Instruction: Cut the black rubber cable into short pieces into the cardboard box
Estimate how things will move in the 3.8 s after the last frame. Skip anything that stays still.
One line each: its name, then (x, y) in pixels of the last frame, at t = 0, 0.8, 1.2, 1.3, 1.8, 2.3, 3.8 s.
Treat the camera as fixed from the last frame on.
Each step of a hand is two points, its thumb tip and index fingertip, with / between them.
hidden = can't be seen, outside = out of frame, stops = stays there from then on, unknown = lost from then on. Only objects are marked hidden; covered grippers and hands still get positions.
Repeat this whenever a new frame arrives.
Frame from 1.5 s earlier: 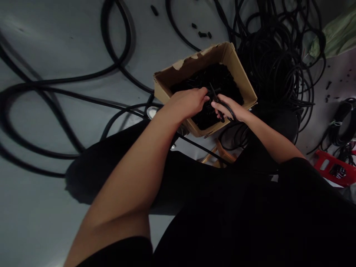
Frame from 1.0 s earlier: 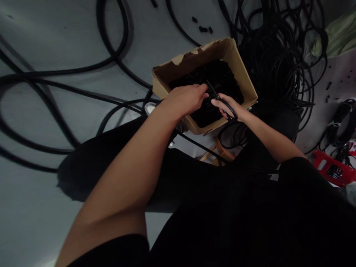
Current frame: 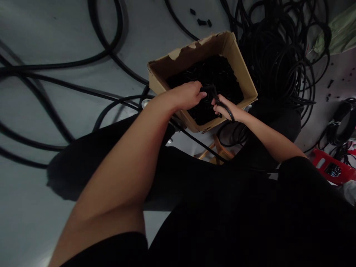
black scissors: (217, 100) (216, 99) (215, 97) (216, 96) (217, 102) (216, 101) (225, 119)
long black rubber cable: (205, 89) (209, 92) (207, 89) (206, 87) (203, 92) (206, 92) (215, 107)
left hand: (207, 94)/(202, 92) (212, 97)/(206, 95) (211, 95)/(204, 88) (207, 93)/(202, 85) (202, 95)/(198, 95) (206, 97)/(203, 96) (212, 110)/(214, 107)
right hand: (210, 109)/(213, 104) (202, 104)/(211, 102) (201, 99)/(215, 102) (203, 100)/(216, 102) (208, 107)/(216, 107) (207, 106)/(210, 104) (217, 121)/(220, 121)

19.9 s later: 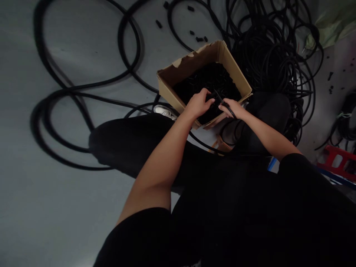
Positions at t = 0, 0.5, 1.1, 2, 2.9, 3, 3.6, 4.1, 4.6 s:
left hand: (213, 101)/(212, 93) (214, 101)/(215, 98) (216, 102)/(216, 102) (213, 100)/(214, 96) (212, 101)/(215, 102) (211, 101)/(214, 101) (208, 100)/(210, 100) (209, 99)/(209, 99) (213, 101)/(214, 99)

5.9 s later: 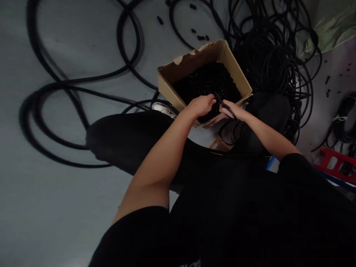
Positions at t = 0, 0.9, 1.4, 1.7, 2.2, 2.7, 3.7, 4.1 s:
left hand: (213, 102)/(214, 103) (211, 100)/(213, 101) (213, 101)/(214, 103) (212, 99)/(213, 101) (215, 102)/(218, 98) (213, 98)/(216, 94) (215, 100)/(216, 104) (213, 99)/(213, 93)
right hand: (217, 111)/(221, 109) (217, 109)/(221, 108) (212, 109)/(222, 108) (213, 107)/(222, 107) (213, 108)/(220, 106) (211, 106)/(222, 105) (218, 109)/(223, 107) (217, 109)/(222, 106)

